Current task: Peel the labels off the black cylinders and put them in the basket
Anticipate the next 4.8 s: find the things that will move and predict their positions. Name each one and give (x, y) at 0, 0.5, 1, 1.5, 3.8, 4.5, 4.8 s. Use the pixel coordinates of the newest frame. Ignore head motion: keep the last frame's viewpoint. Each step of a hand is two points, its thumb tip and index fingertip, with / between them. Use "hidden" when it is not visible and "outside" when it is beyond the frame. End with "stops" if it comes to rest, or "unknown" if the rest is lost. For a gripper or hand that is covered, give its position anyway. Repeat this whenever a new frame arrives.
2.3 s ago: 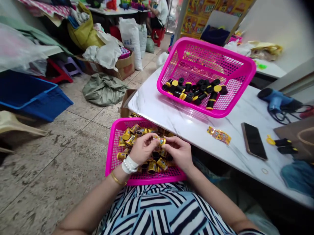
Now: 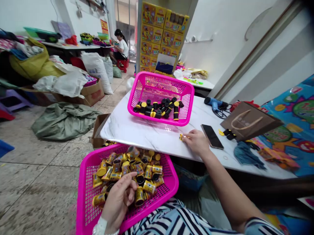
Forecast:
yellow label sleeve: hidden (182, 136) (174, 139) (139, 174) hidden hidden (131, 167)
black cylinder with yellow cap: hidden hidden hidden hidden (155, 115) (158, 133) (156, 135)
left hand: (133, 175)/(135, 172) (138, 170)/(137, 169) (142, 167)/(142, 167) (138, 176)/(139, 181) unknown
right hand: (183, 136)/(182, 136) (182, 137)/(182, 137) (171, 141)/(173, 136) unknown

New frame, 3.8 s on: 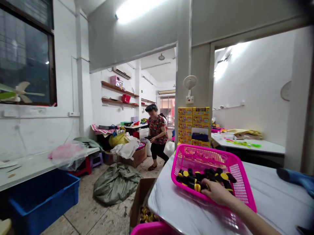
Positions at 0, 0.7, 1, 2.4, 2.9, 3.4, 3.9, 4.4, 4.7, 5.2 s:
yellow label sleeve: hidden hidden outside hidden hidden (220, 227) outside outside outside outside
black cylinder with yellow cap: (203, 187) (212, 215) (211, 219) outside (206, 229) (215, 231) (219, 230) outside outside outside
right hand: (205, 189)/(203, 187) (211, 208)/(204, 201) (214, 229)/(203, 211) unknown

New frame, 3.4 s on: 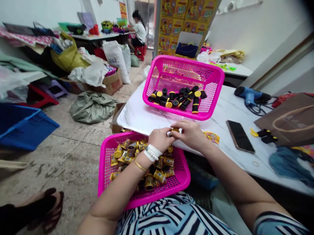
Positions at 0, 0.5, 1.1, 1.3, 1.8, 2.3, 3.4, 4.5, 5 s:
yellow label sleeve: (176, 131) (161, 140) (143, 151) (147, 150) (149, 149) (150, 148) (151, 152) (155, 151) (151, 152)
black cylinder with yellow cap: (171, 133) (175, 132) (168, 141) (157, 148) (157, 146) (159, 145) (157, 152) (158, 150) (154, 152)
left hand: (177, 136)/(174, 132) (178, 137)/(172, 134) (145, 148)/(140, 149) (148, 148)/(145, 148) (147, 148)/(146, 146) (148, 147)/(147, 145) (139, 150)/(149, 144) (161, 151)/(162, 146) (157, 155)/(156, 150)
right hand: (172, 132)/(170, 129) (175, 137)/(173, 130) (168, 143)/(168, 137) (160, 148)/(158, 142) (158, 148)/(159, 143) (159, 147)/(161, 142) (158, 159)/(159, 148) (160, 155)/(161, 150) (158, 159)/(160, 153)

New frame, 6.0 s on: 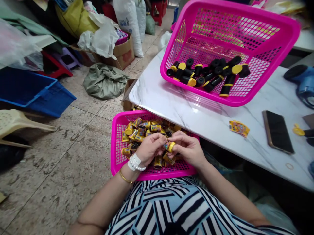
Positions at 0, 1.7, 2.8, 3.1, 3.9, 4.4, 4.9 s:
stack of yellow label sleeves: (239, 128) (239, 128) (238, 124) (235, 122) (227, 120) (222, 121) (220, 122)
left hand: (167, 137)/(166, 143) (171, 147)/(170, 148) (177, 144)/(174, 144) (170, 145)/(168, 145) (167, 147)/(165, 147) stops
right hand: (173, 148)/(171, 142) (226, 86)/(225, 87) (239, 122)/(241, 116) (227, 130)/(238, 121) (202, 133)/(211, 118) (204, 132)/(217, 118) (204, 130)/(214, 116)

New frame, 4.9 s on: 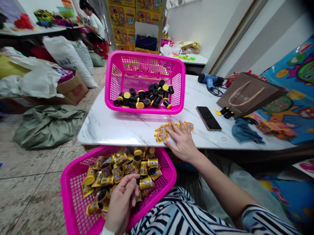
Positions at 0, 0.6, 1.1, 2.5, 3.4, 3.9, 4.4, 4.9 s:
stack of yellow label sleeves: (174, 129) (167, 135) stops
yellow label sleeve: (161, 138) (155, 149) (135, 168) (127, 181) (123, 180) (122, 177) (118, 186) (111, 172)
left hand: (136, 178)/(138, 177) (141, 172)/(144, 171) (140, 170)/(142, 173) (114, 185)/(122, 184) (120, 183)/(123, 182) (117, 184)/(114, 187) (116, 189)/(120, 191) (106, 179)/(109, 179)
right hand: (165, 141)/(168, 127) (160, 151)/(155, 152) (142, 175)/(138, 177) (130, 182)/(140, 190) (124, 183)/(128, 187) (126, 174)/(130, 179) (123, 169)/(127, 175) (133, 108)/(140, 107)

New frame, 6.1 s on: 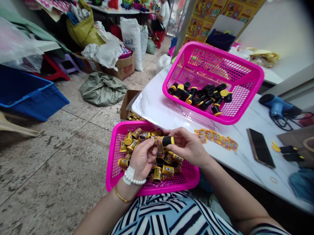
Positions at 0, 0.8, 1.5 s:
yellow label sleeve: (158, 141) (160, 148) (160, 150)
black cylinder with yellow cap: (167, 141) (165, 148) (164, 151)
left hand: (157, 139)/(155, 143) (166, 148)/(166, 142) (167, 150)/(167, 145)
right hand: (169, 147)/(169, 139) (168, 155)/(167, 145) (167, 154)/(166, 146)

